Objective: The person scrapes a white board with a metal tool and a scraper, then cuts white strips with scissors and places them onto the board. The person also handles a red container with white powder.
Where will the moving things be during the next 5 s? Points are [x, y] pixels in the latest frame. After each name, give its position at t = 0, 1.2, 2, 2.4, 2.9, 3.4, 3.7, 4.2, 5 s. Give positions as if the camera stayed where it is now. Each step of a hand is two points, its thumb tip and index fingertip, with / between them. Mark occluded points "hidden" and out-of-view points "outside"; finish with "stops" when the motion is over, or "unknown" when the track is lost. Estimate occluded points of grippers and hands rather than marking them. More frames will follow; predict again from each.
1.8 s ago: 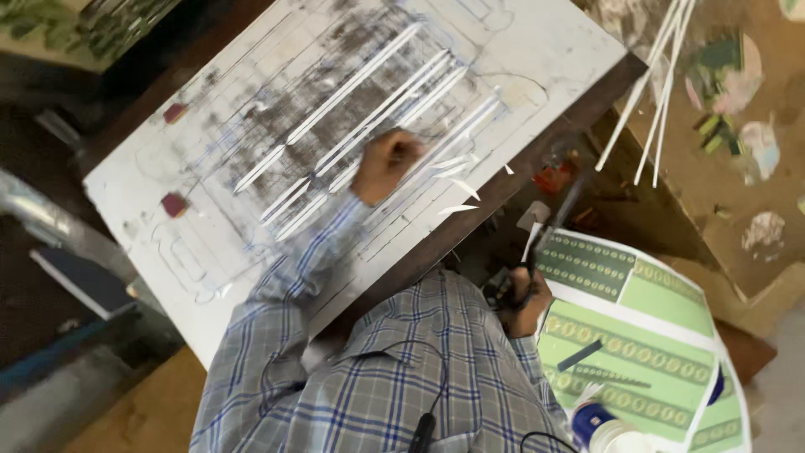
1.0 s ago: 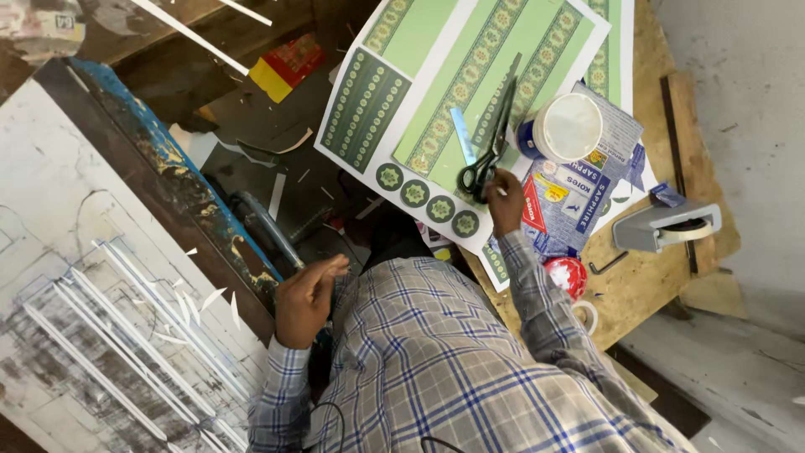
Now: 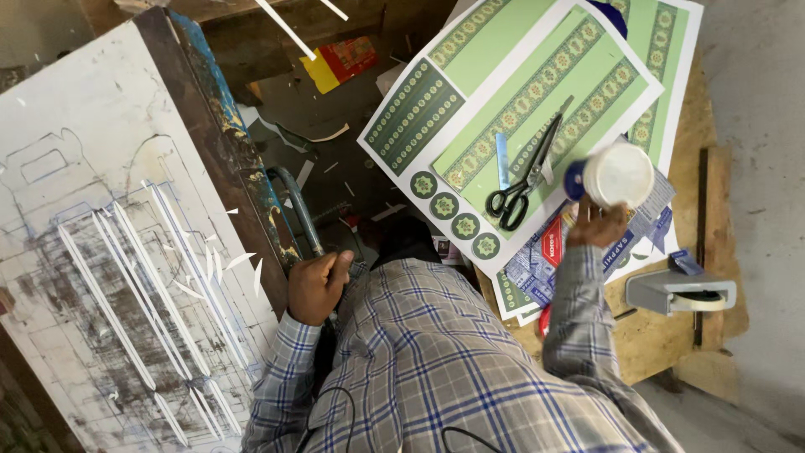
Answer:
white and blue glue tub: [613, 176] [597, 208] hidden hidden hidden hidden hidden hidden hidden
red lid with white paste: [546, 322] [403, 215] outside stops
left hand: [349, 256]/[344, 269] [265, 334]/[285, 336] outside [297, 438]/[298, 438] [253, 409]/[218, 427] outside [253, 451]/outside [277, 430]/[256, 419] [283, 423]/[262, 407]
right hand: [634, 201]/[626, 192] [439, 174]/[436, 164] [233, 396]/[222, 399] [208, 273]/[199, 281] [237, 226]/[234, 217] [232, 238]/[226, 231] [230, 281]/[225, 271] [248, 408]/[242, 414] [278, 367]/[268, 368]

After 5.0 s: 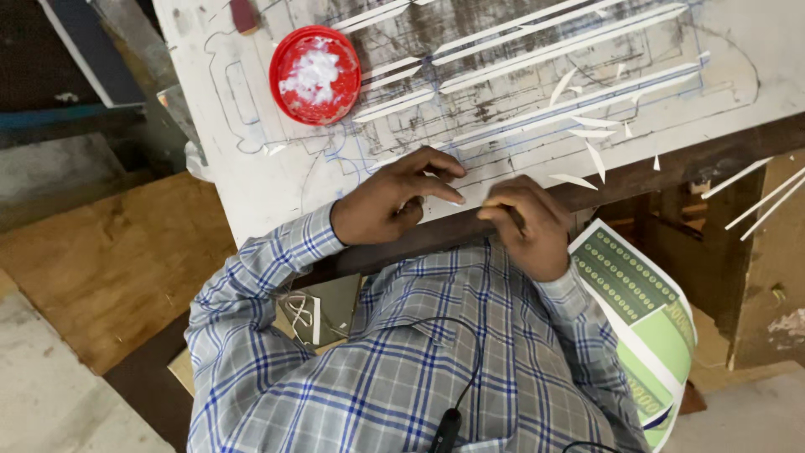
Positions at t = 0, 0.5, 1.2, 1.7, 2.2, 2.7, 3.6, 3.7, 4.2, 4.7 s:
short pointed white strip: [574, 180] [574, 180] [574, 180] [574, 180] [574, 180] [574, 180] [519, 222] [503, 232] [508, 246] [546, 246]
left hand: [410, 206]/[459, 202] [436, 218]/[485, 217] [449, 223]/[503, 225] [459, 233]/[516, 233] [462, 238]/[508, 229] [424, 207]/[452, 185] [476, 223]/[507, 194] [496, 237]/[526, 209] [520, 264]/[536, 248] [508, 242]/[510, 232]
right hand: [485, 207]/[494, 203] [489, 212]/[492, 207] [524, 242]/[535, 232] [508, 227]/[520, 222] [536, 238]/[538, 237] [573, 227]/[583, 227] [540, 228]/[546, 229] [523, 232]/[541, 251] [517, 256]/[545, 274] [526, 227]/[554, 214]

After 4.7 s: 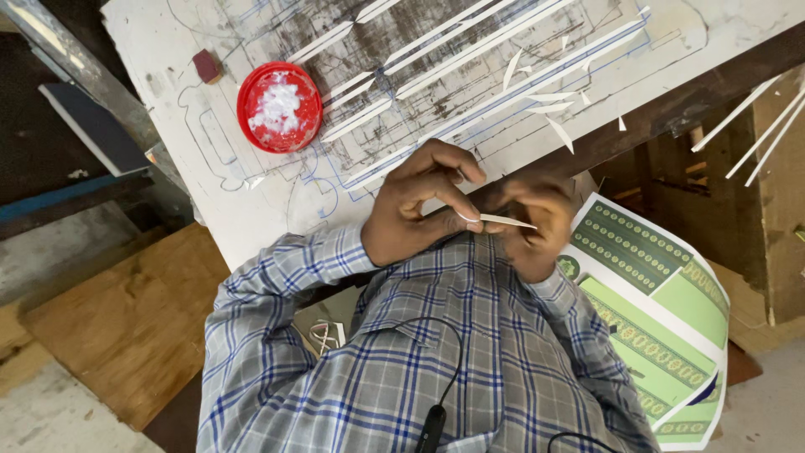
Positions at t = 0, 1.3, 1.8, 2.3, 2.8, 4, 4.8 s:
short pointed white strip: [506, 221] [424, 180] [407, 125] [411, 118] [409, 116] stops
short pointed white strip: [561, 133] [561, 133] [561, 133] [561, 133] [561, 133] [561, 133] [574, 152]
left hand: [476, 226]/[474, 215] [420, 199]/[413, 151] [406, 102]/[388, 65] [415, 103]/[397, 63] [402, 92]/[388, 55] [408, 98]/[399, 73] [387, 107]/[392, 78]
right hand: [501, 210]/[524, 192] [439, 180]/[435, 168] [436, 117]/[436, 106] [420, 134]/[437, 126] [425, 137]/[443, 134] [422, 131]/[437, 128] [583, 159]/[588, 154]

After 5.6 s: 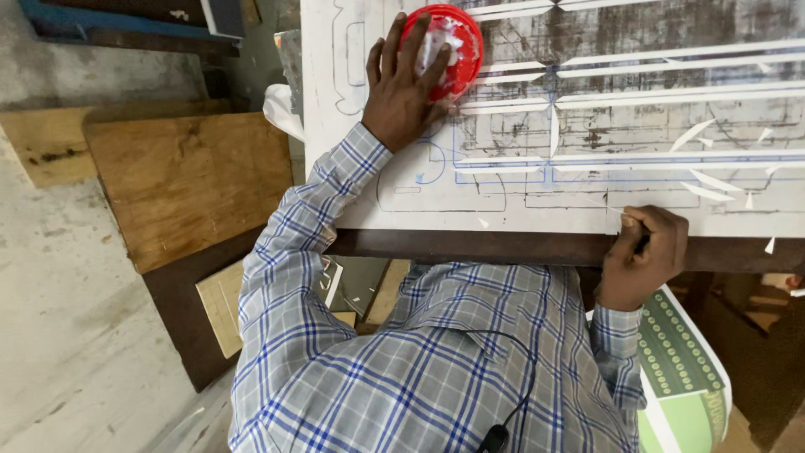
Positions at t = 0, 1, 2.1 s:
short pointed white strip: hidden [566, 255] [634, 263]
left hand: [455, 109]/[446, 48] [581, 281]/[611, 255] [589, 267]/[591, 241]
right hand: [629, 210]/[631, 213] [608, 238]/[605, 244] [597, 250]/[613, 245]

